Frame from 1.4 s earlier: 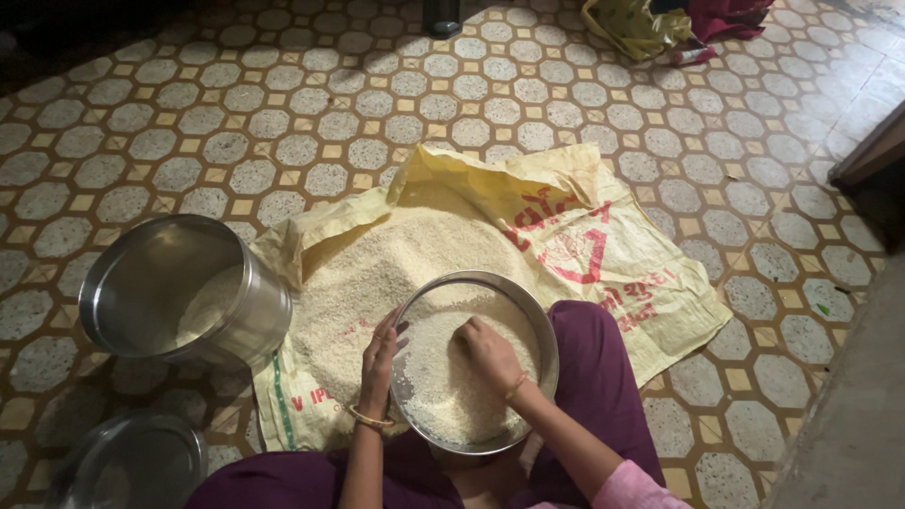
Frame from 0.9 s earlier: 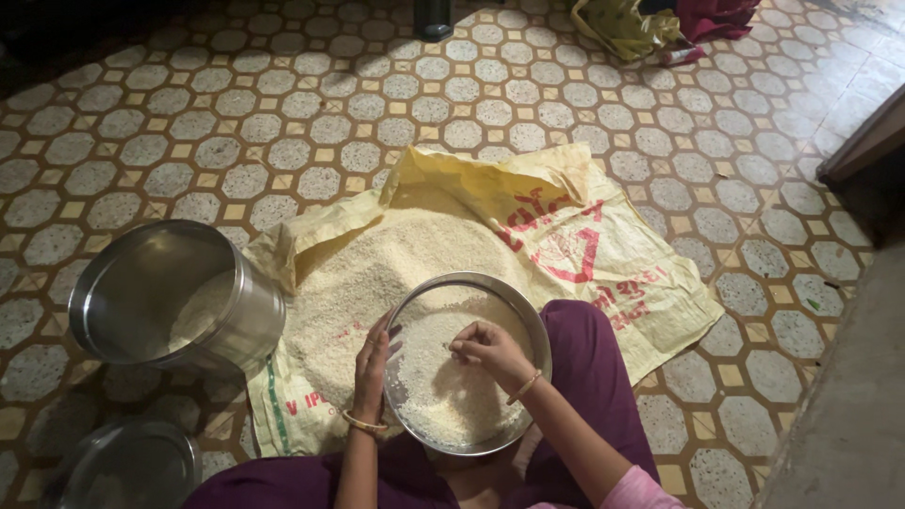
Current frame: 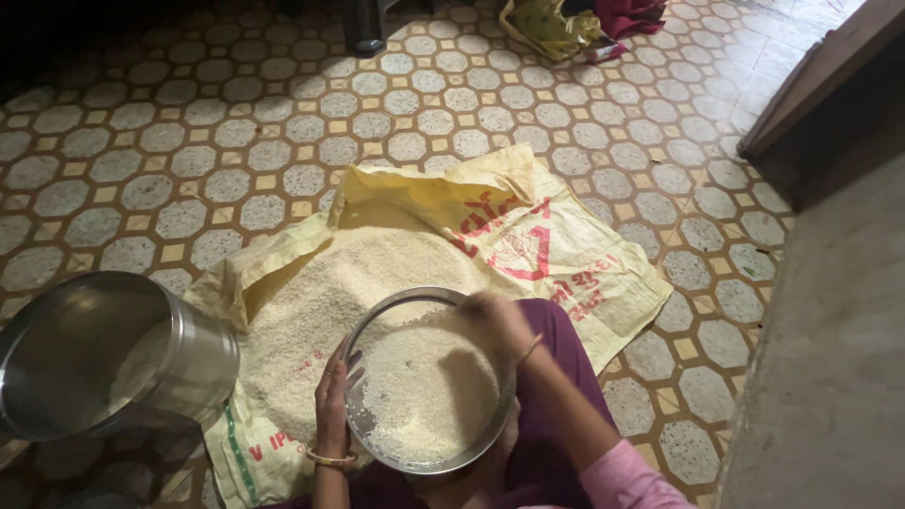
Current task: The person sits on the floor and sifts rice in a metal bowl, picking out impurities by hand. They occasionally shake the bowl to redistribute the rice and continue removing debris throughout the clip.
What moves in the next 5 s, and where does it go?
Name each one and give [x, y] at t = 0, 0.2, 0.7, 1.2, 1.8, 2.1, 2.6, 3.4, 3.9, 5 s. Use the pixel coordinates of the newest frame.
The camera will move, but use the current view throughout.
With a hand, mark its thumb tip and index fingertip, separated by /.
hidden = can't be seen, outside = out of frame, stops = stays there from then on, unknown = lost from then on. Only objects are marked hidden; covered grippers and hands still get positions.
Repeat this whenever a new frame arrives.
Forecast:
right hand: [464, 315]/[462, 311] [514, 250]/[514, 238] [478, 313]/[475, 310] [414, 379]/[404, 357] [405, 387]/[403, 351] [403, 394]/[395, 384] [449, 330]/[446, 324] [426, 332]/[432, 328] [499, 269]/[497, 258] [444, 320]/[432, 313]

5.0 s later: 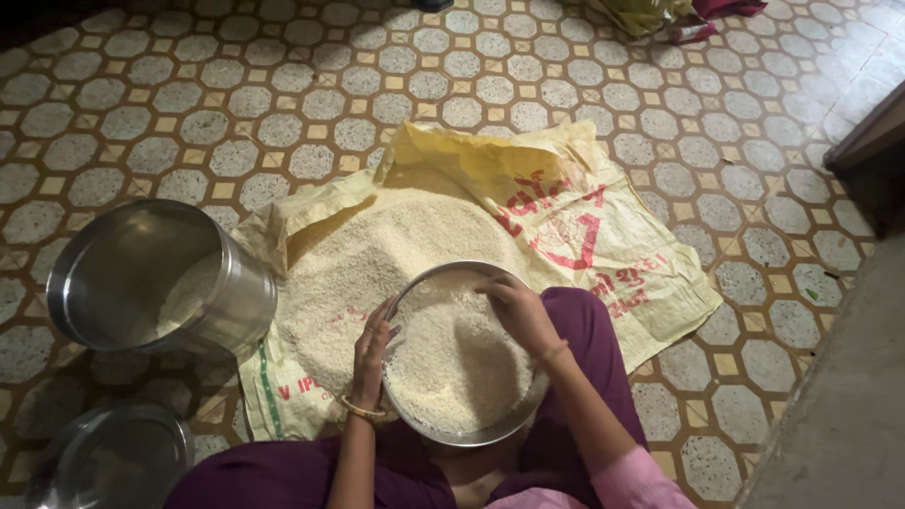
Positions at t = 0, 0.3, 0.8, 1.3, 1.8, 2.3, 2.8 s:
left hand: [381, 324]/[389, 299] [382, 325]/[390, 300] [387, 325]/[388, 298] [390, 320]/[396, 299] [380, 316]/[396, 298] [368, 326]/[393, 297] [357, 331]/[395, 294]
right hand: [490, 294]/[479, 285] [529, 310]/[535, 297] [406, 293]/[399, 291] [471, 330]/[467, 333] [434, 351]/[429, 349] [420, 363]/[413, 363] [419, 401]/[411, 400]

